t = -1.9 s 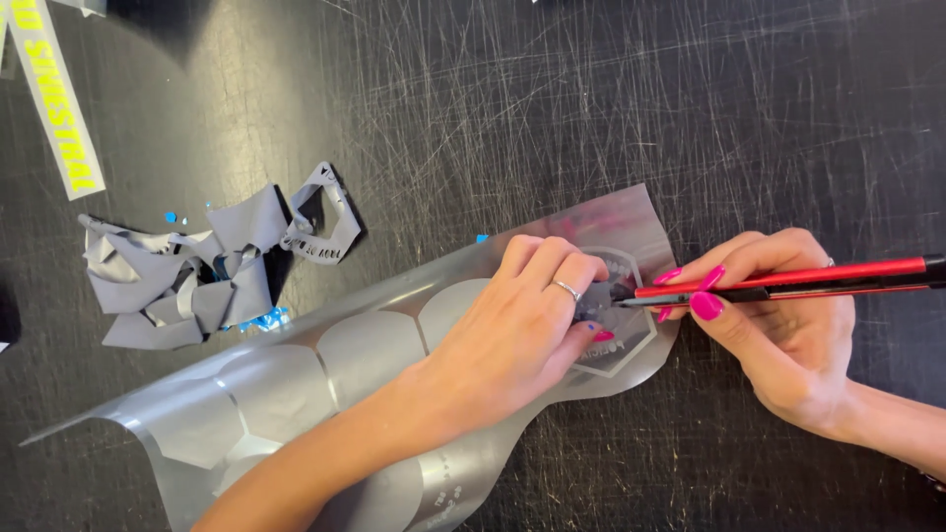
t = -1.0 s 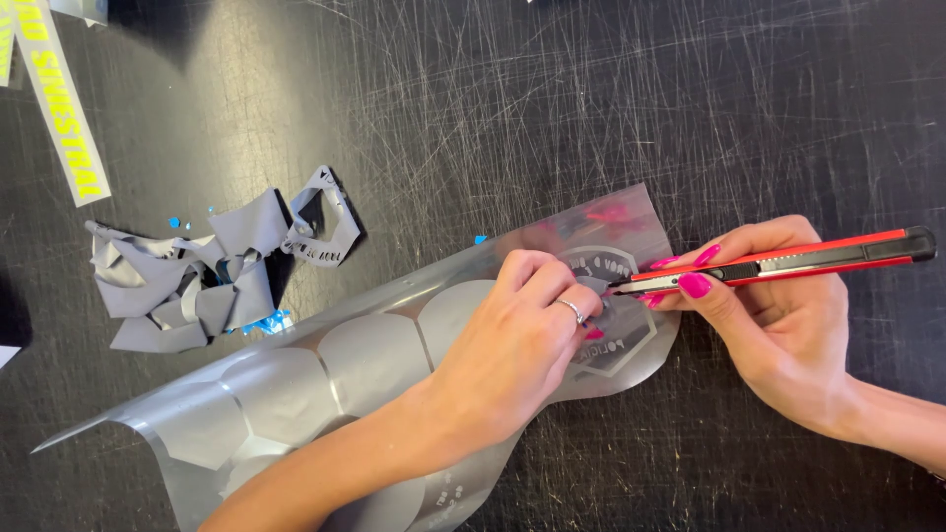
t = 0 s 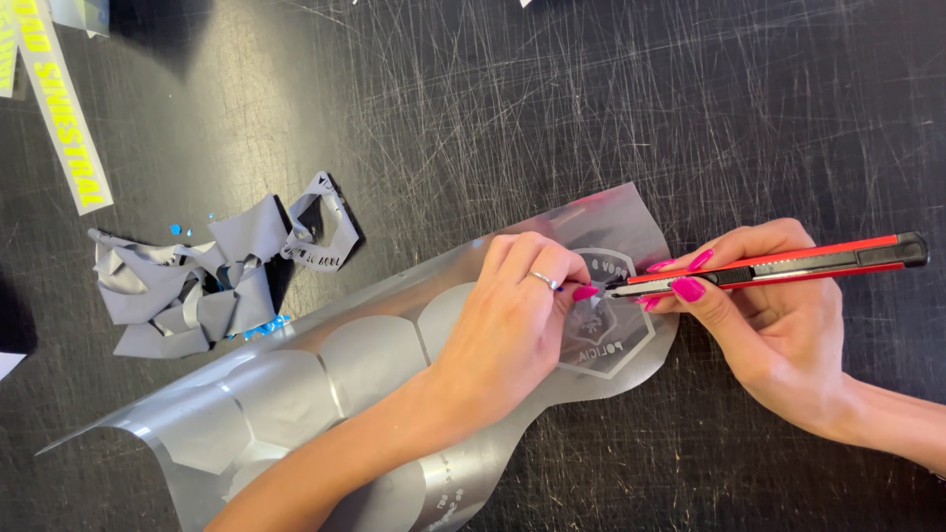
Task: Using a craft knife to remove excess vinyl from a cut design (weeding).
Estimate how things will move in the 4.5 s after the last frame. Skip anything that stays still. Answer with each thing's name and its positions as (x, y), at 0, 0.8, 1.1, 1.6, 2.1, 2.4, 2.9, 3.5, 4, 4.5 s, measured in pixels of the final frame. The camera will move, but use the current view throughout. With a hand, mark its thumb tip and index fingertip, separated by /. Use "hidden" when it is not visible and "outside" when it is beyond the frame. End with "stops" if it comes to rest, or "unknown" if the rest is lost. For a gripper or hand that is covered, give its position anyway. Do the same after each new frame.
red and black craft knife: (769, 270) (766, 269) (768, 268) (773, 279) (725, 411) (678, 434) (668, 421) stops
small grey vinyl scrap: (594, 300) (586, 286) (585, 287) (584, 290) (578, 295) (576, 295) (577, 291) stops
left hand: (565, 289)/(580, 287) (556, 256)/(581, 239) (558, 253)/(581, 243) (561, 261)/(576, 253) (562, 274)/(575, 258) (556, 274)/(572, 263) (560, 275)/(572, 263) (558, 275)/(574, 264) (561, 273)/(573, 261) (553, 272)/(566, 256)
right hand: (688, 283)/(710, 263) (687, 279)/(711, 260) (689, 282)/(713, 262) (697, 285)/(728, 266) (628, 391)/(650, 371) (630, 394)/(642, 397) (620, 388)/(631, 385) stops

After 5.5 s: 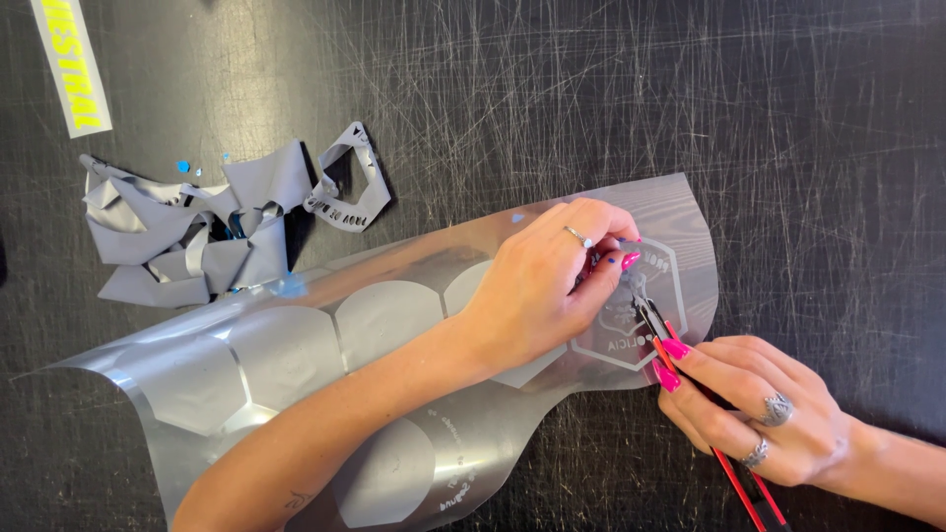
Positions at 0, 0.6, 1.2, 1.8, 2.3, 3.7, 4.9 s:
red and black craft knife: (714, 421) (714, 419) (710, 419) (711, 424) (712, 415) (712, 409) (774, 273)
small grey vinyl scrap: (631, 275) (631, 275) (628, 262) (627, 262) (634, 271) (627, 263) (614, 316)
left hand: (610, 257)/(628, 246) (609, 259)/(627, 247) (615, 248)/(622, 237) (611, 249)/(618, 235) (611, 261)/(627, 253) (608, 246)/(617, 240) (592, 333)/(610, 310)
right hand: (657, 385)/(674, 384) (654, 383)/(672, 379) (657, 380)/(674, 378) (657, 391)/(675, 387) (661, 381)/(678, 380) (670, 377)/(681, 375) (689, 277)/(702, 254)

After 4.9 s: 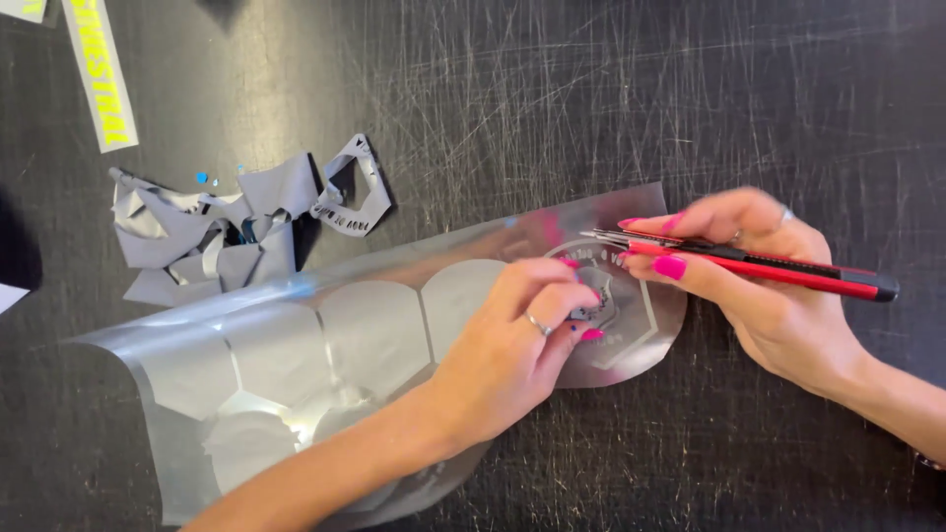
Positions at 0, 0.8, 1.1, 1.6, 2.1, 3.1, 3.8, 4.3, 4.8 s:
red and black craft knife: (742, 262) (736, 235) (735, 235) (742, 225) (756, 219) (765, 207) stops
silver vinyl sheet with cut badge designs: (387, 355) (384, 350) (390, 347) (391, 341) (398, 336) (396, 321) stops
small grey vinyl scrap: (594, 306) (582, 294) (584, 296) (588, 280) (595, 269) (605, 272) (602, 260) (600, 261) (600, 251)
left hand: (574, 323)/(588, 300) (603, 332)/(569, 277) (601, 307)/(577, 278) (591, 288)/(582, 289) (565, 276)/(580, 253) (552, 277)/(598, 260) (634, 325)/(621, 326) (630, 326)/(620, 327) (618, 298)/(616, 307)
right hand: (663, 267)/(675, 245) (675, 262)/(701, 245) (671, 259)/(701, 243) (691, 241)/(720, 220) (682, 242)/(711, 226) (686, 236)/(710, 215) stops

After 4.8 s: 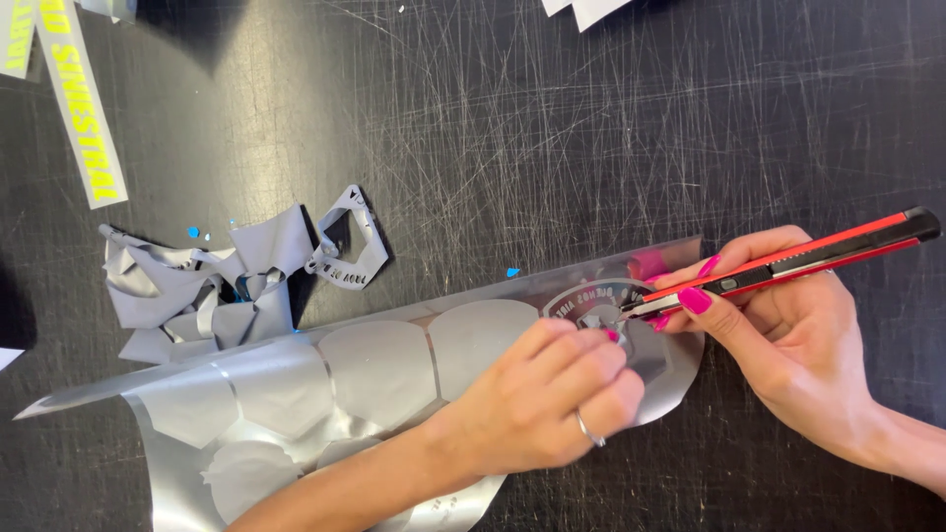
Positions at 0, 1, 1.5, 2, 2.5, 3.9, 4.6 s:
red and black craft knife: (780, 266) (776, 266) (781, 281) (781, 309) (780, 301) (788, 294) (792, 296)
small grey vinyl scrap: (606, 324) (600, 304) (601, 310) (597, 309) (597, 309) (595, 304) (609, 309)
left hand: (627, 376)/(625, 386) (572, 286)/(584, 291) (575, 290)/(587, 295) (572, 290)/(584, 295) (572, 290)/(584, 291) (568, 283)/(572, 286) (588, 293)/(608, 285)
right hand: (695, 294)/(723, 277) (693, 294)/(719, 276) (715, 291)/(754, 266) (702, 312)/(754, 292) (700, 302)/(698, 312) (706, 301)/(735, 288) (695, 306)/(723, 294)

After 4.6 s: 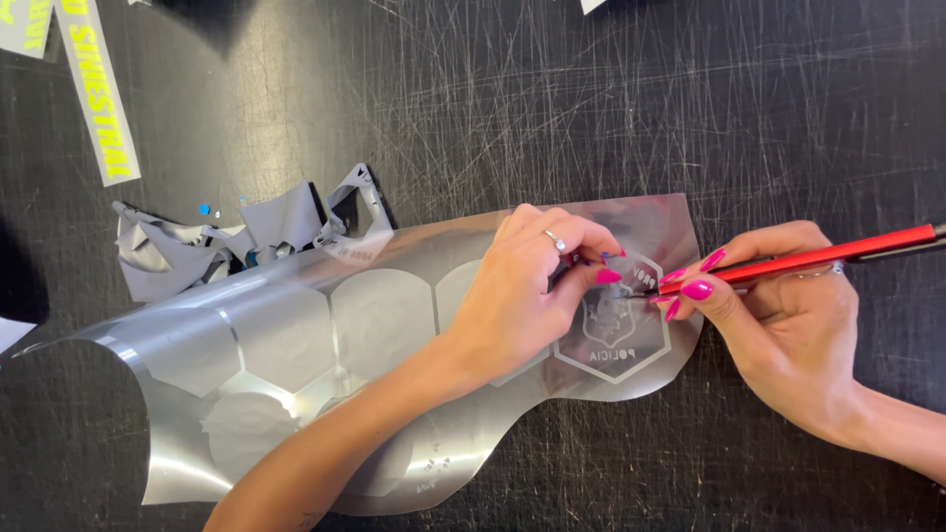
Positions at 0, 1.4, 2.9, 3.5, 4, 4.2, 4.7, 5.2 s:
red and black craft knife: (791, 265) (782, 269) (755, 289) (765, 278) (774, 275) (778, 279) (764, 291) (764, 294)
small grey vinyl scrap: (612, 281) (588, 273) (589, 283) (595, 298) (605, 313) (609, 316) stops
left hand: (591, 267)/(611, 257) (572, 244)/(605, 229) (560, 291)/(609, 243) (577, 298)/(611, 289) (625, 379)/(621, 392) (644, 404)/(624, 387) (641, 403)/(624, 385) (636, 399)/(621, 386)
right hand: (696, 277)/(724, 265) (683, 284)/(706, 271) (680, 299)/(692, 282) (709, 285)/(720, 271) (713, 283)/(726, 262) (713, 290)/(722, 272) (689, 307)/(697, 289) (683, 305)/(693, 288)

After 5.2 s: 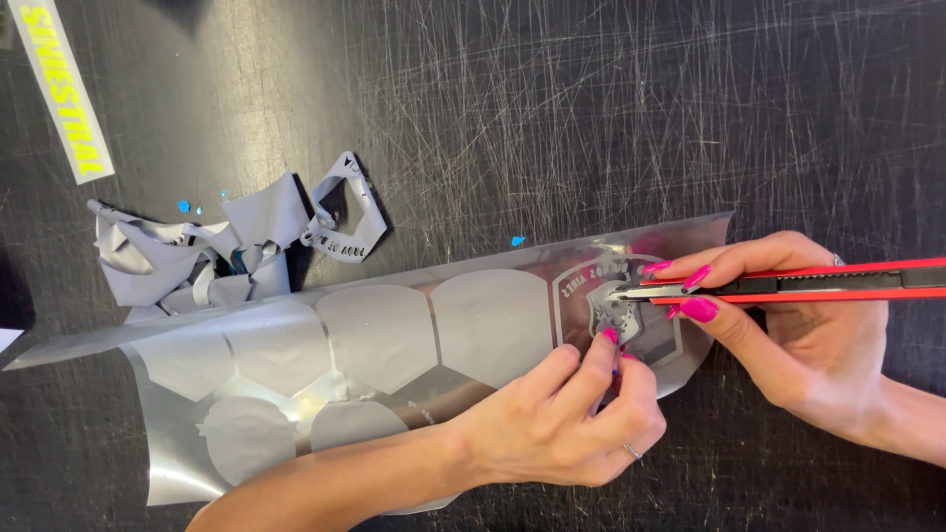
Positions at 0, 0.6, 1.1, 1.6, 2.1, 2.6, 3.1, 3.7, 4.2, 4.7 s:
red and black craft knife: (786, 287) (786, 290) (785, 289) (801, 283) (802, 264) (807, 250) (811, 255) (860, 206) outside (792, 300)
silver vinyl sheet with cut badge designs: (396, 365) (393, 366) (382, 367) (383, 370) (380, 363) (379, 361) (379, 361) (375, 374) (356, 411) (356, 411)
small grey vinyl scrap: (618, 319) hidden hidden (603, 274) (600, 270) (601, 274) (606, 277) (589, 247) (638, 290) (641, 262)
left hand: (645, 402)/(628, 387) (661, 386)/(632, 365) (637, 295)/(619, 296) (570, 235)/(616, 226) (581, 249)/(582, 258) (571, 270)/(588, 266) (591, 270)/(586, 273) (595, 243)/(583, 245) (614, 261)/(617, 267) (605, 263)/(637, 249)
right hand: (696, 299)/(707, 280) (691, 300)/(702, 286) (687, 301)/(693, 285) (691, 298)/(701, 283) (696, 271)/(697, 284) (726, 248)/(745, 229) (722, 254)/(735, 239) (781, 223)/(774, 247) (745, 310)/(704, 258) (691, 249)/(664, 241)

